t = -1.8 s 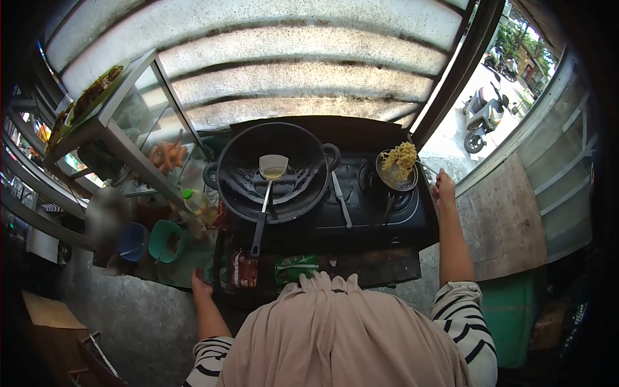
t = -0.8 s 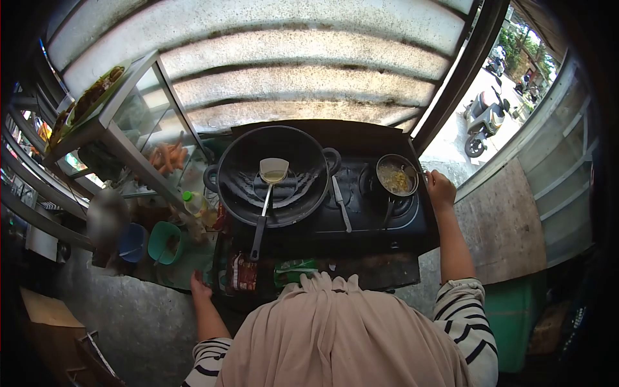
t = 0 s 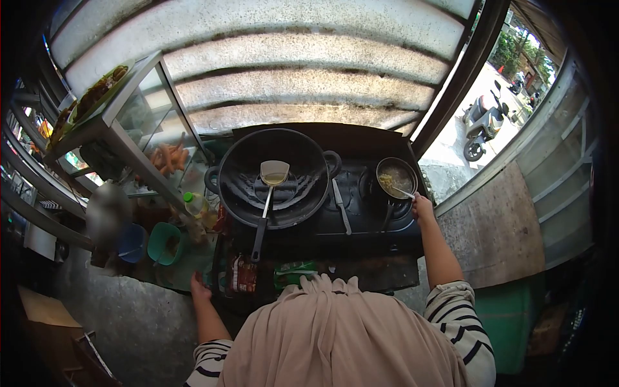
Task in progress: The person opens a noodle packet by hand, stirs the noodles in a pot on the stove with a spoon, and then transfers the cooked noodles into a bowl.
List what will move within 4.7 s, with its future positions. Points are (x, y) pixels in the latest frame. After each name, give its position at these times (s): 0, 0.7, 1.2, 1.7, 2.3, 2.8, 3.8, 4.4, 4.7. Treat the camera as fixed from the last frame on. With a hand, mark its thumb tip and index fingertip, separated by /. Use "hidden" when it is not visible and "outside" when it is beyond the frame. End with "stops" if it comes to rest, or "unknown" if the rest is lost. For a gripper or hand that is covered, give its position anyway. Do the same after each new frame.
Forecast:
metal spoon: (402, 192) (417, 176) (418, 173) (414, 184) (414, 185) (411, 188) (410, 194) (413, 181) (420, 178)
yellow noodles: (389, 182) (397, 169) (397, 166) (394, 180) (394, 182) (395, 182) (394, 182) (394, 176) (399, 175)
left hand: (194, 271)/(197, 270) (196, 271)/(199, 269) (195, 271)/(199, 269) (196, 270)/(200, 269) (196, 271)/(200, 269) (232, 330)/(230, 321) (230, 335)/(223, 329) (206, 294)/(203, 297) (204, 272)/(208, 274)
right hand: (416, 191)/(413, 202) (436, 185)/(432, 193) (438, 182)/(435, 190) (431, 184)/(433, 193) (423, 184)/(428, 191) (423, 188)/(425, 196) (423, 190)/(425, 201) (431, 187)/(427, 196) (437, 184)/(434, 193)

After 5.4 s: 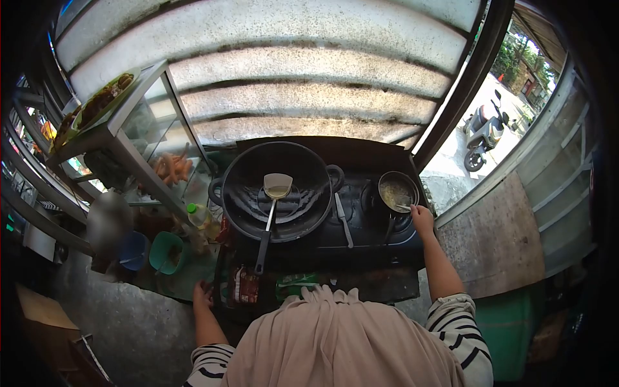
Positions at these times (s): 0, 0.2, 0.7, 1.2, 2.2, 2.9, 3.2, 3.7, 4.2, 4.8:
metal spoon: (405, 206) (404, 204) (419, 191) (415, 195) (421, 191) (414, 189) (405, 195) (406, 204) (418, 189) (411, 191)
yellow noodles: (395, 194) (390, 196) (400, 182) (397, 197) (400, 188) (396, 198) (395, 199) (392, 196) (395, 189) (395, 196)
right hand: (412, 204)/(415, 214) (415, 205)/(414, 215) (436, 197)/(434, 206) (428, 191)/(432, 199) (438, 197)/(437, 206) (423, 194)/(428, 202) (411, 199)/(419, 202) (415, 201)/(418, 210) (436, 193)/(436, 203) (418, 192)/(426, 194)

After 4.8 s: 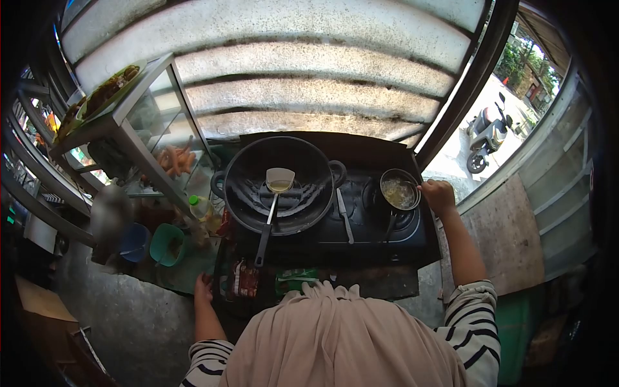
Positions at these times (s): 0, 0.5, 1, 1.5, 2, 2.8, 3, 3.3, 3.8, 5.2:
metal spoon: (413, 188) (410, 198) (411, 191) (413, 198) (405, 199) (416, 191) (416, 196) (412, 202) (418, 190) (426, 191)
left hand: (202, 272)/(206, 271) (201, 273)/(205, 272) (201, 273)/(205, 272) (200, 273)/(205, 272) (201, 273)/(206, 271) (201, 273)/(205, 271) (201, 273)/(205, 272) (201, 273)/(205, 272) (201, 273)/(205, 271) (332, 278)/(337, 271)
right hand: (419, 189)/(427, 191) (418, 195)/(421, 203) (428, 196)/(428, 204) (429, 194)/(430, 204) (418, 197)/(416, 206) (433, 191)/(431, 201) (431, 191)/(435, 198) (422, 197)/(424, 207) (435, 196)/(431, 204) (435, 197)/(441, 202)

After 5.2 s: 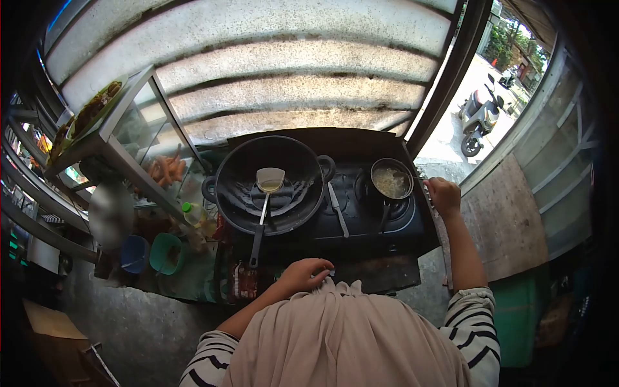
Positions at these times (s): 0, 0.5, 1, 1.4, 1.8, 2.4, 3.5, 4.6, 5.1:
metal spoon: (416, 178) (369, 199) (355, 213) (383, 215) (431, 230) (471, 236) (417, 187) (411, 187) (421, 175)
left hand: (327, 274)/(331, 266) (306, 279)/(308, 272) (294, 278)/(295, 270) (327, 274)/(329, 268) (366, 256)/(367, 253) (379, 224)/(372, 215) (378, 236)/(374, 234) (379, 243)/(372, 238) (380, 243)/(372, 238)
right hand: (426, 184)/(433, 188) (375, 222)/(372, 224) (360, 228)/(360, 231) (389, 236)/(387, 239) (439, 253)/(433, 251) (489, 231)/(483, 235) (426, 182)/(422, 185) (424, 181)/(419, 184) (437, 177)/(430, 178)

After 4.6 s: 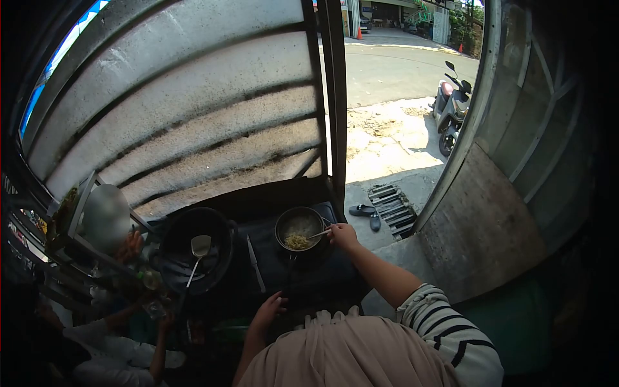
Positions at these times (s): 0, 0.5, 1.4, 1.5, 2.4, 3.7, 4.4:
metal spoon: (315, 235) (321, 221) (346, 247) (356, 269) (307, 242) (307, 235) (307, 243)
yellow noodles: (297, 240) (301, 221) (299, 232) stops
left hand: (279, 299)/(280, 293) (280, 299)/(280, 292) (275, 298)/(279, 288) (273, 299)/(279, 289) (196, 331)/(206, 334) (148, 331)/(149, 334) (155, 337)/(162, 336)
right hand: (331, 225)/(326, 230) (342, 217)/(335, 220) (371, 264)/(366, 261) (377, 286)/(372, 283) (313, 239)/(313, 238) (325, 234)/(322, 232) (320, 238)/(315, 239)

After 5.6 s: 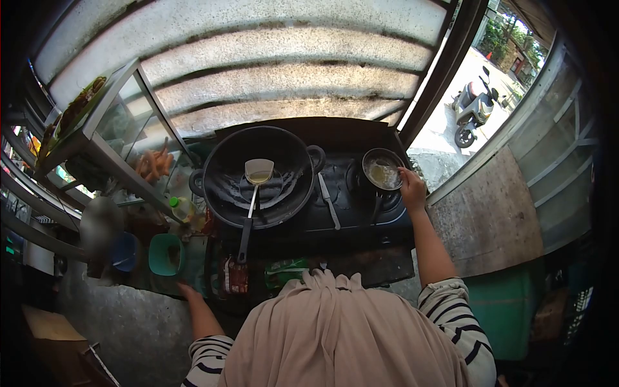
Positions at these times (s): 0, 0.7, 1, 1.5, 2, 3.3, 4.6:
metal spoon: (393, 169) (404, 172) (409, 167) (397, 169) (395, 184) (414, 183) (181, 275)
left hand: (174, 279)/(180, 276) (175, 280)/(180, 277) (176, 279)/(182, 277) (176, 279)/(182, 276) (177, 280)/(183, 276) (213, 314)/(212, 311) outside/(205, 386)
right hand: (404, 173)/(402, 169) (423, 175)/(418, 173) (427, 166)/(421, 165) (410, 172)/(408, 168) (409, 181)/(404, 181) (427, 205)/(424, 201) (196, 283)/(202, 293)

